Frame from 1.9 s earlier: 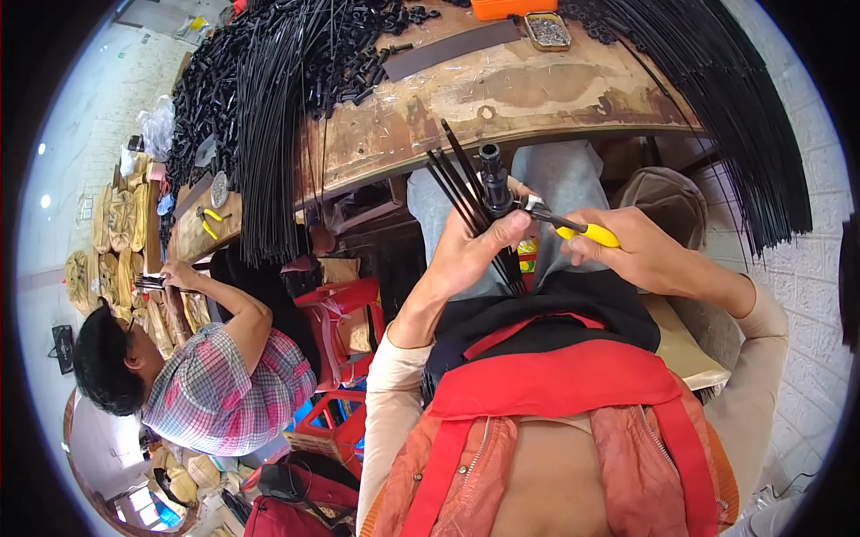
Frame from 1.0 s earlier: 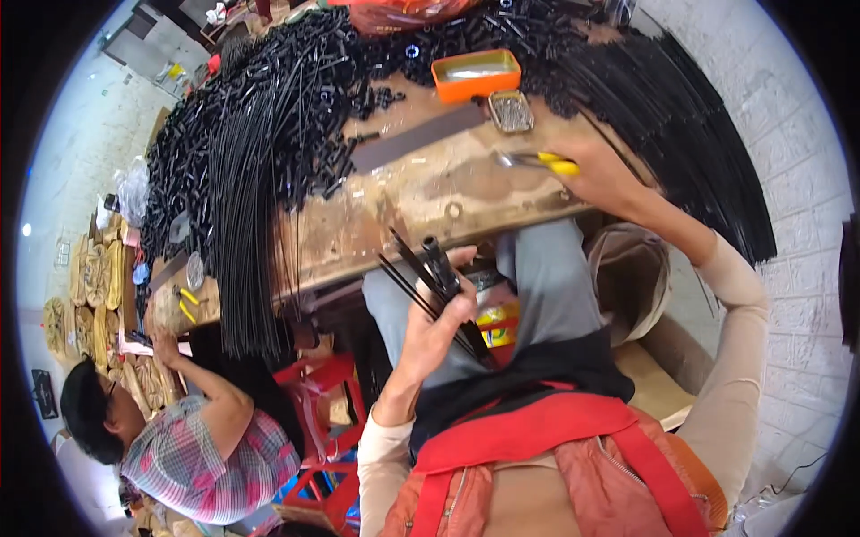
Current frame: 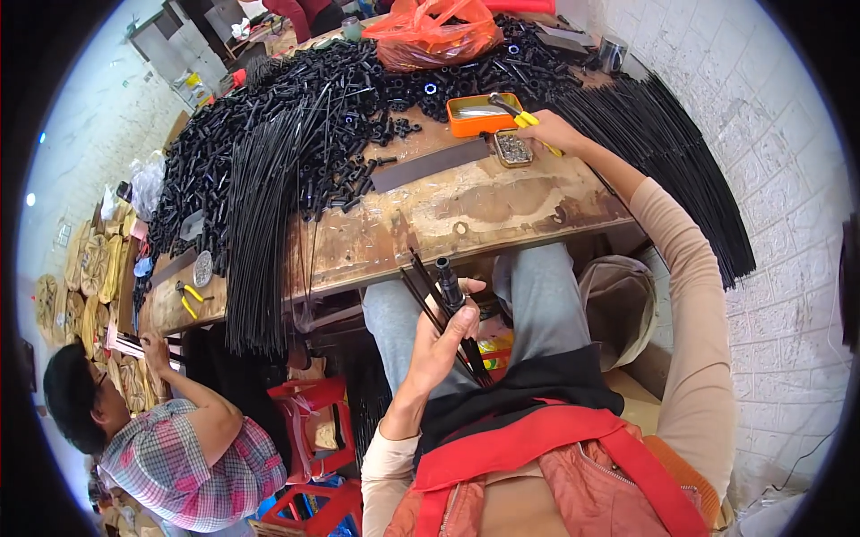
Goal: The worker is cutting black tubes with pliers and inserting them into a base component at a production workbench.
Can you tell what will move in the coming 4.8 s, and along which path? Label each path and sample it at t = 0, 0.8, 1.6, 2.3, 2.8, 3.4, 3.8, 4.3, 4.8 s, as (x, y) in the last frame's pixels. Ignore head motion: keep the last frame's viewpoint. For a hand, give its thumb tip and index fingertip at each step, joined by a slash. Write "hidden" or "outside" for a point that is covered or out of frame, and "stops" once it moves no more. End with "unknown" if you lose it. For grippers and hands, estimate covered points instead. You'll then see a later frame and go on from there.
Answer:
yellow-handled end-cutting pliers: (520, 118) (578, 204) (521, 289) (517, 298) (537, 331) (539, 337) (523, 312) (537, 202) (537, 202)
black umbrella rib bundle with tube runner: (449, 311) (455, 314) (453, 326) (449, 331) (456, 326) (464, 332) (444, 324) (348, 327) (552, 309)
left hand: (472, 308)/(477, 286) (481, 306)/(486, 285) (458, 323)/(482, 284) (459, 331)/(477, 286) (460, 322)/(497, 310) (467, 333)/(501, 319) (451, 309)/(479, 294) (217, 334)/(242, 292) (467, 319)/(495, 325)
right hand: (518, 136)/(522, 137) (537, 231)/(541, 225) (492, 314)/(489, 314) (488, 322)/(487, 319) (542, 342)/(546, 338) (545, 350)/(548, 353) (529, 322)/(527, 301) (501, 397)/(485, 386) (615, 335)/(634, 303)

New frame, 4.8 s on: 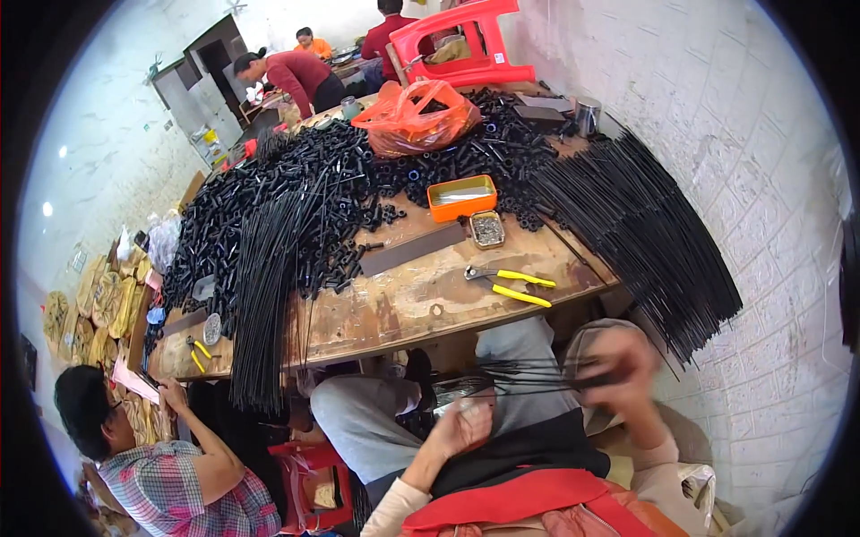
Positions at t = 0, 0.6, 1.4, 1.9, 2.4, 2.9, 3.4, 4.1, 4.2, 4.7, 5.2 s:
black umbrella rib bundle with tube runner: (524, 379) (473, 391) (454, 406) (467, 393) (461, 365) (490, 380) (488, 409) (482, 405) (481, 405) (485, 405) (503, 406)
small round black plastic cap: hidden hidden hidden hidden hidden (513, 310) (519, 357) (505, 351) (505, 352) (499, 357) (533, 361)
left hand: (452, 389)/(479, 394) (470, 380)/(462, 367) (443, 391)/(450, 381) (459, 382)/(458, 372) (459, 356)/(459, 344) (508, 364)/(516, 331) (511, 391)/(518, 361) (501, 377)/(505, 357) (502, 376)/(505, 356) (507, 373)/(507, 355) (513, 375)/(517, 362)
right hand: (571, 401)/(590, 370) (481, 384)/(483, 369) (471, 400)/(471, 381) (485, 362)/(476, 353) (530, 227)/(528, 217) (528, 314)/(521, 301) (536, 358)/(530, 346) (512, 349)/(512, 342) (511, 351)/(512, 343) (514, 364)/(515, 346) (540, 375)/(546, 356)

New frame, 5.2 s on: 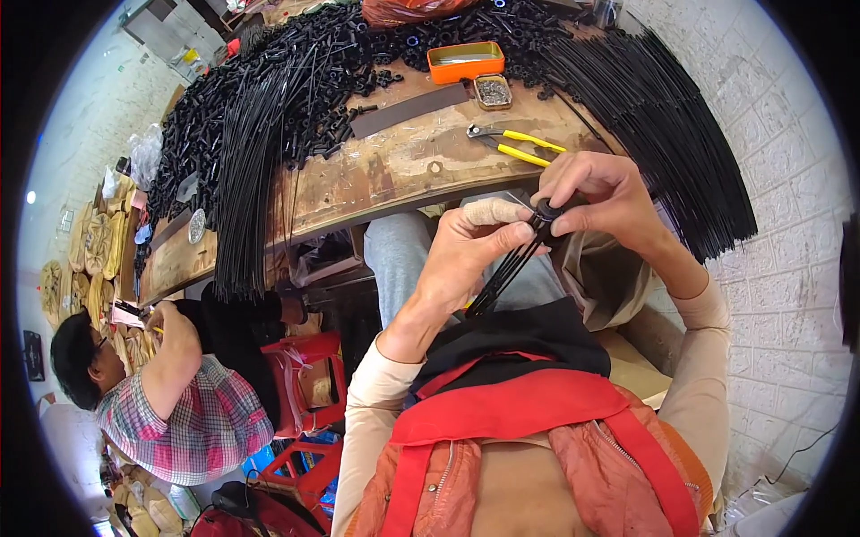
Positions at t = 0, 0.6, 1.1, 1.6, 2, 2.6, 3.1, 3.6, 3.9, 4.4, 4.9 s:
yellow-handled end-cutting pliers: (512, 142) (512, 142) (512, 142) (512, 142) (512, 142) (512, 142) (512, 142) (487, 174) (478, 212) (496, 217) (487, 232)
black umbrella rib bundle with tube runner: (511, 266) (452, 249) (410, 249) (407, 246) (412, 249) (414, 249) (426, 235) (429, 246) (421, 277) (414, 280) (438, 285)
small round black plastic cap: (547, 212) (429, 194) (356, 178) (350, 177) (356, 182) (364, 191) (397, 193) (405, 211) (394, 233) (382, 239) (421, 245)
left hand: (523, 228)/(527, 215) (450, 221)/(426, 201) (378, 206)/(350, 172) (368, 193)/(352, 167) (368, 194)/(357, 161) (389, 195)/(380, 168) (418, 198)/(424, 171) (395, 214)/(432, 218) (385, 239)/(418, 242) (398, 245)/(408, 210) (448, 255)/(447, 212)
right hand: (555, 231)/(562, 207) (463, 224)/(454, 188) (406, 252)/(408, 248) (396, 246)/(402, 245) (422, 252)/(422, 247) (422, 255)/(426, 250) (538, 162)/(540, 129) (488, 203)/(486, 212) (449, 242)/(446, 202) (495, 234)/(476, 212) (513, 234)/(468, 206)

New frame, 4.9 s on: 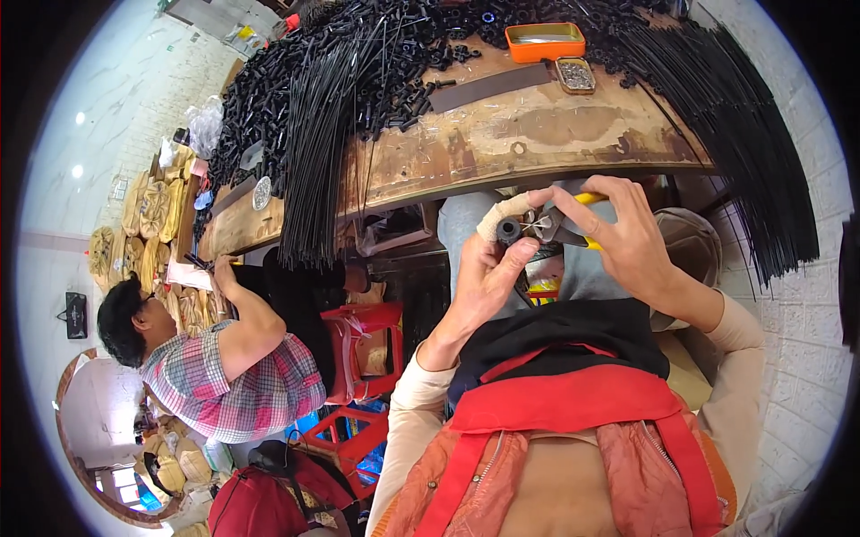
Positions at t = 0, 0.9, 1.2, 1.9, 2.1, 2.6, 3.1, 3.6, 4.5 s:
yellow-handled end-cutting pliers: (575, 223) (603, 271) (604, 254) (585, 233) (583, 242) (592, 258) (569, 84) (576, 48) (611, 167)
black umbrella rib bundle with tube runner: (523, 273) (532, 267) (528, 264) (523, 264) (525, 269) (528, 267) (516, 201) (527, 222) (513, 258)
small round black plastic cap: (508, 230) (524, 226) (522, 221) (512, 221) (515, 224) (520, 241) (496, 169) (527, 191) (504, 216)
left hand: (536, 243)/(537, 198) (549, 249)/(560, 218) (544, 237)/(556, 206) (535, 237)/(547, 214) (539, 237)/(544, 220) (532, 258)/(541, 240) (497, 168)/(521, 159) (527, 190)/(547, 176) (489, 218)/(527, 192)
right hand: (599, 227)/(559, 195) (615, 304)/(601, 268) (617, 293)/(605, 257) (597, 252)/(596, 220) (591, 263)/(594, 260) (585, 276)/(615, 300) (591, 86)/(586, 79) (580, 68)/(580, 64) (562, 213)/(564, 201)

